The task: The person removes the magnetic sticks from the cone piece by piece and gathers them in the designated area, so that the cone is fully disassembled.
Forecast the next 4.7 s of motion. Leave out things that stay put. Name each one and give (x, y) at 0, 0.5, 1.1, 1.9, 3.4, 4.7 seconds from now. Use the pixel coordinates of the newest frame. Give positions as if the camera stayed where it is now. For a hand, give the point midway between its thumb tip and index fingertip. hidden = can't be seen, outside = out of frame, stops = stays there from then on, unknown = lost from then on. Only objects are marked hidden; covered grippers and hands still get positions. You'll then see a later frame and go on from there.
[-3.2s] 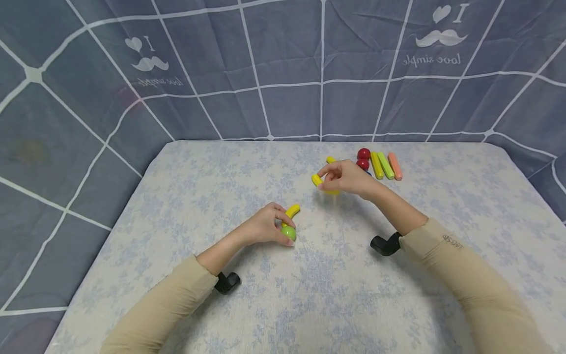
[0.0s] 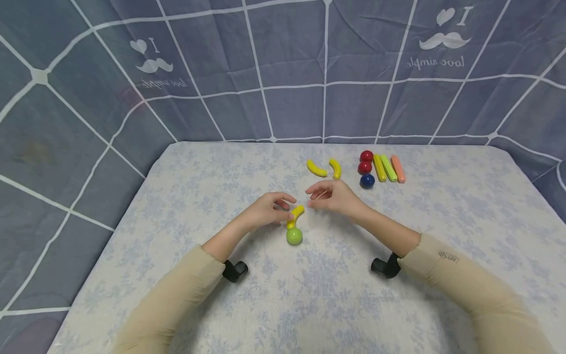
yellow curved magnetic stick: (294, 214) (295, 215) (294, 215) (292, 210) (288, 190) (288, 193)
green magnetic ball: (294, 236) (294, 236) (293, 236) (305, 223) (318, 192) (370, 196)
left hand: (292, 211) (296, 209) (296, 212) (289, 200) (282, 184) (285, 184)
right hand: (305, 200) (295, 234) (290, 235) (303, 220) (317, 188) (364, 194)

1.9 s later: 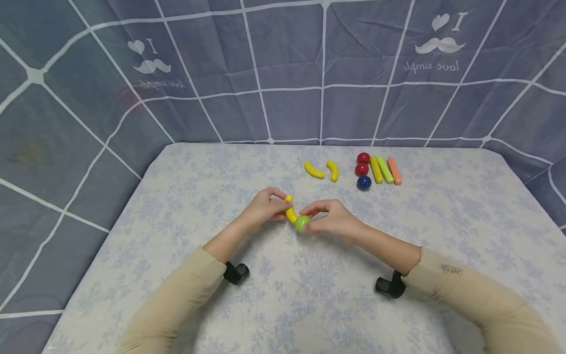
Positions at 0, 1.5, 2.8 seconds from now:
yellow curved magnetic stick: (290, 211) (286, 192) (286, 194)
green magnetic ball: (302, 224) (316, 194) (367, 198)
left hand: (287, 202) (280, 185) (283, 186)
right hand: (300, 221) (314, 189) (361, 196)

